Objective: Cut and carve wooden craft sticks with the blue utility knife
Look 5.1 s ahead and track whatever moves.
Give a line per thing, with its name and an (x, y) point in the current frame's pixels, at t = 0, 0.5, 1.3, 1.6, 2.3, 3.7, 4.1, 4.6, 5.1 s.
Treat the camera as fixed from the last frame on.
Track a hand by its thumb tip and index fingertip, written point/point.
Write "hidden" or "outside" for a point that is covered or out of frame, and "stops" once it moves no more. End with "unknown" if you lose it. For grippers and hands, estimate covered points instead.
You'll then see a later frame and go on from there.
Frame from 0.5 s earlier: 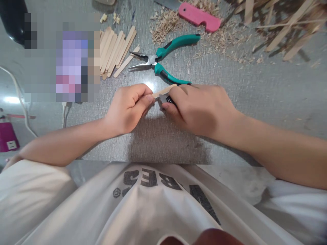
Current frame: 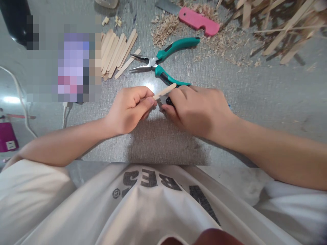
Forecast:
left hand: (156, 100)/(148, 113) (158, 100)/(152, 109) (160, 97)/(152, 109) (161, 97)/(151, 109) (156, 99)/(150, 111) (154, 100)/(147, 112) (154, 101)/(144, 113) (156, 103)/(142, 116) (157, 103)/(141, 115)
right hand: (166, 103)/(170, 100) (161, 105)/(169, 102) (163, 103)/(170, 101) (166, 100)/(170, 97) (164, 102)/(170, 100) (164, 103)/(168, 101) (164, 104)/(168, 102) (165, 106)/(171, 107) (166, 105)/(171, 105)

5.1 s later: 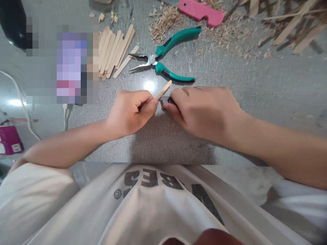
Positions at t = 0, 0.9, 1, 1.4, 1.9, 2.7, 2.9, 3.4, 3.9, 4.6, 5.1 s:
wooden craft stick: (159, 95) (160, 90) (160, 91) (159, 93) (159, 93) (161, 88) (161, 89) stops
blue utility knife: (199, 104) (199, 101) (199, 100) (199, 100) (197, 103) (199, 102) (206, 93) (198, 102) stops
left hand: (157, 101)/(142, 115) (153, 98)/(148, 113) (153, 98)/(148, 112) (154, 101)/(141, 116) (154, 102)/(138, 117) (162, 101)/(156, 114) (161, 99)/(155, 112) (159, 99)/(146, 119) (156, 101)/(142, 119) (153, 99)/(145, 115) (156, 100)/(144, 118)
right hand: (167, 103)/(173, 103) (164, 99)/(168, 96) (163, 99)/(167, 96) (164, 100)/(167, 97) (163, 102)/(169, 98) (167, 97)/(169, 95) (172, 91)/(174, 89) (163, 100)/(169, 96) (162, 100)/(169, 99) (166, 96)/(170, 95) (163, 100)/(169, 98)

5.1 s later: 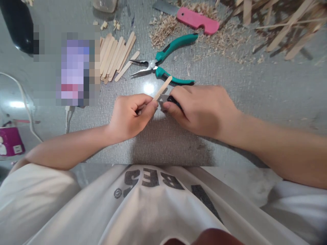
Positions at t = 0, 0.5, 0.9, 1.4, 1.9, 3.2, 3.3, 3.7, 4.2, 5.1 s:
blue utility knife: (196, 104) (196, 105) (195, 106) (195, 106) (197, 104) (206, 93) (207, 92) (196, 106) (206, 92) (200, 101)
left hand: (156, 103)/(145, 120) (155, 104)/(138, 118) (155, 104)/(142, 120) (156, 103)/(147, 119) (161, 103)/(155, 116) (160, 104)/(155, 118) (159, 103)/(154, 117) (159, 103)/(153, 118) (156, 103)/(155, 118) (156, 101)/(156, 116)
right hand: (163, 103)/(168, 101) (164, 102)/(170, 101) (166, 97)/(174, 98) (163, 103)/(169, 101) (166, 97)/(171, 96) (172, 89)/(174, 88) (173, 87)/(175, 86) (163, 103)/(170, 100) (172, 89)/(174, 88) (167, 97)/(171, 95)

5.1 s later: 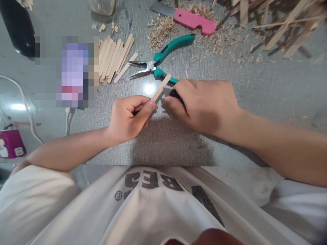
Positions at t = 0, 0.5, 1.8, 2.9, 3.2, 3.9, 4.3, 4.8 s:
left hand: (155, 102)/(155, 117) (161, 102)/(153, 119) (159, 104)/(151, 121) (159, 104)/(152, 121) (159, 105)/(153, 120) (163, 103)/(151, 123) stops
right hand: (166, 97)/(171, 96) (162, 103)/(170, 100) (164, 103)/(169, 99) (164, 101)/(168, 99) (165, 100)/(168, 97) (167, 96)/(171, 92) (168, 95)/(172, 92) (169, 93)/(172, 92)

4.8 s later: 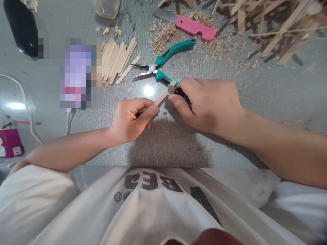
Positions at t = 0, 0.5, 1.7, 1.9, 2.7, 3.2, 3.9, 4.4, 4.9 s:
wooden craft stick: (162, 97) (162, 97) (162, 98) (162, 97) (162, 97) (162, 98) (160, 94) (157, 91) (161, 97)
blue utility knife: (202, 100) (202, 100) (198, 106) (199, 104) (201, 100) (201, 103) (193, 115) (188, 121) (184, 128)
left hand: (163, 105)/(152, 123) (163, 105)/(154, 122) (162, 106)/(151, 124) (162, 106)/(151, 123) (161, 106)/(151, 125) (161, 106)/(153, 125) (164, 101)/(154, 116) (156, 101)/(143, 118) (158, 104)/(151, 123)
right hand: (170, 96)/(173, 94) (169, 96)/(173, 94) (169, 99)/(172, 97) (168, 101)/(171, 98) (166, 98)/(174, 95) (169, 95)/(177, 94) (162, 106)/(176, 113) (161, 103)/(177, 117) (159, 112)/(162, 118)

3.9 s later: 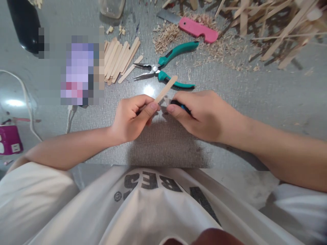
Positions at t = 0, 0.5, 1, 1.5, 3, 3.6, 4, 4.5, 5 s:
wooden craft stick: (162, 94) (160, 91) (163, 97) (166, 101) (147, 86) (153, 78) (155, 81) (156, 84) (157, 85)
blue utility knife: (194, 116) (190, 121) (186, 128) (190, 114) (188, 105) (188, 105) hidden hidden hidden
pale narrow wooden craft stick: (131, 69) (131, 69) (131, 69) (131, 69) hidden (159, 91) (159, 89) (160, 91) (161, 94)
left hand: (167, 101)/(156, 116) (159, 101)/(145, 118) (161, 103)/(152, 122) (161, 107)/(162, 119) (137, 98)/(151, 102) (154, 88)/(151, 85) (160, 91)/(151, 95) (157, 101)/(153, 100) (158, 103)/(153, 107)
right hand: (163, 106)/(178, 113) (165, 103)/(179, 117) (161, 111)/(163, 118) (167, 104)/(175, 107) (123, 76)/(123, 78) (145, 91)/(159, 95) (146, 90)/(158, 97) (146, 94)/(161, 103) (151, 95)/(165, 103)

